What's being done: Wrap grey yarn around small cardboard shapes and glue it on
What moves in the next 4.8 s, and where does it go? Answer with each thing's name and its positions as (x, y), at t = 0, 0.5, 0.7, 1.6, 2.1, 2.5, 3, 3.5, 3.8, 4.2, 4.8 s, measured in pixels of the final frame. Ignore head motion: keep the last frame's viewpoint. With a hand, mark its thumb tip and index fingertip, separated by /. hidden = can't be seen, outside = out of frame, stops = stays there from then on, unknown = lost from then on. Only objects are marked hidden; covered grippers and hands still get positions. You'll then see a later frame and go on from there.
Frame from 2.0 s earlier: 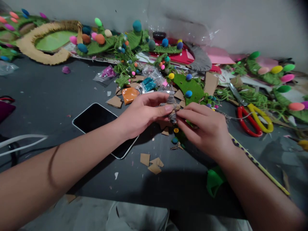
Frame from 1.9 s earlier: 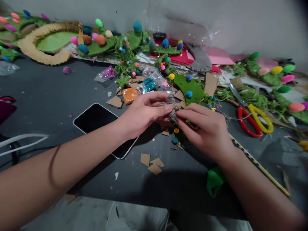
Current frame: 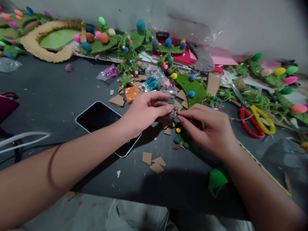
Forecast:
yarn-wrapped cardboard star: (173, 110) (172, 115) (172, 117) (176, 111) (172, 112) (173, 115) (179, 117) (176, 111) (174, 110) (171, 111) (177, 116)
loose grey yarn strand: (237, 119) (234, 118) (238, 119) (238, 119) (232, 118) (234, 119) (248, 117) (241, 120) (235, 119) (235, 119) (246, 119)
left hand: (176, 107)/(172, 99) (178, 115)/(177, 109) (178, 119)/(179, 114) (176, 110)/(174, 102) (175, 110)/(173, 102) (176, 115)/(178, 108) (182, 120)/(182, 113) (176, 110)/(174, 102) (175, 108)/(173, 100) (176, 111)/(173, 103) (181, 121)/(182, 114)
right hand: (182, 119)/(176, 117) (180, 124)/(177, 122) (181, 123)/(179, 122) (183, 118)/(179, 117) (179, 123)/(174, 120) (181, 125)/(177, 123) (187, 117)/(186, 117) (184, 116)/(179, 117) (181, 119)/(174, 118) (181, 123)/(176, 122) (187, 115)/(184, 116)

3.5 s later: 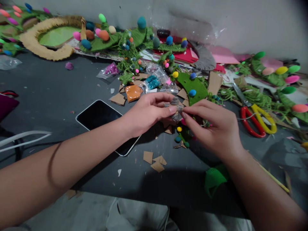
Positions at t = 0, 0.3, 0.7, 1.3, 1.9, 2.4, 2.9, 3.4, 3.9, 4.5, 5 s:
yarn-wrapped cardboard star: (178, 110) (175, 108) (173, 110) (179, 115) (179, 111) (173, 111) (177, 116) (182, 114) (174, 108) (167, 98) (167, 97)
loose grey yarn strand: (244, 119) (237, 118) (237, 118) (249, 118) (241, 119) (233, 118) (248, 117) (247, 119) (236, 118) (226, 116) (229, 124)
left hand: (178, 108)/(176, 101) (177, 107)/(175, 99) (178, 110)/(174, 102) (183, 120)/(183, 112) (181, 110)/(180, 103) (175, 110)/(176, 103) (181, 120)/(183, 114) (182, 114)/(184, 106) (176, 106)/(174, 97) (174, 98)/(169, 90) (174, 95)/(169, 88)
right hand: (185, 115)/(180, 115) (182, 118)/(176, 116) (182, 121)/(178, 121) (188, 114)/(186, 115) (183, 116)/(180, 119) (179, 124)/(174, 122) (186, 117)/(185, 116) (186, 114)/(184, 115) (181, 120)/(177, 121) (232, 107)/(233, 107) (268, 116)/(273, 114)

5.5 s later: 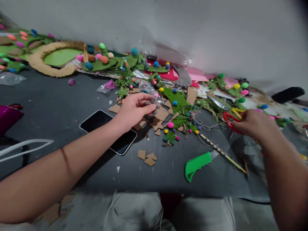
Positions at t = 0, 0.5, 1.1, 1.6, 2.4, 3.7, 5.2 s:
yarn-wrapped cardboard star: (154, 107) (152, 109) (152, 107) (158, 109) (162, 116) (161, 122) (162, 119)
red and yellow scissors: (230, 113) (199, 119) (195, 119) (217, 115) stops
left hand: (157, 106)/(155, 101) (156, 106)/(154, 99) (156, 104)/(154, 97) (160, 109)/(157, 103) (161, 112)/(159, 106) (163, 127)/(168, 117) (166, 125)/(165, 113)
right hand: (229, 121)/(240, 123) (210, 130)/(213, 117) (205, 131)/(214, 126) (219, 117)/(220, 114) (165, 121)/(163, 122) (167, 127)/(164, 127) unknown

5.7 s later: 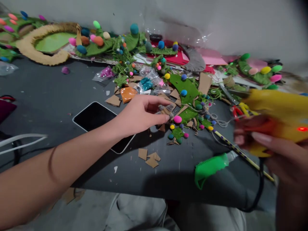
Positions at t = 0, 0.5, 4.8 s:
yellow hot glue gun: hidden (221, 121) (280, 137)

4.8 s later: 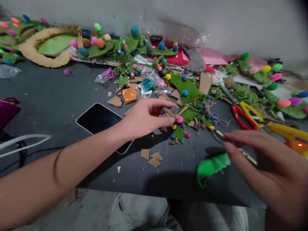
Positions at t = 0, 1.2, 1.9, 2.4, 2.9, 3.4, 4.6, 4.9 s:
yarn-wrapped cardboard star: (170, 114) (174, 115) (176, 115) (174, 116) (175, 117) (175, 118) (171, 114) (171, 114)
right hand: (222, 148)/(223, 137) (183, 121)/(175, 117) (184, 117)/(180, 116) (181, 117)/(179, 117) (182, 115)/(181, 117) (184, 119)/(179, 117) (179, 121)/(176, 121) (177, 119)/(176, 121)

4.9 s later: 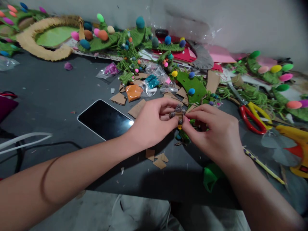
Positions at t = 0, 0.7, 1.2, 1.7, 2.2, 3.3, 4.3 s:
right hand: (185, 119)/(184, 121) (183, 118)/(182, 122) (185, 118)/(186, 122) (186, 116)/(192, 115) (183, 114)/(190, 114) (183, 116)/(186, 113) (209, 106)/(215, 120)

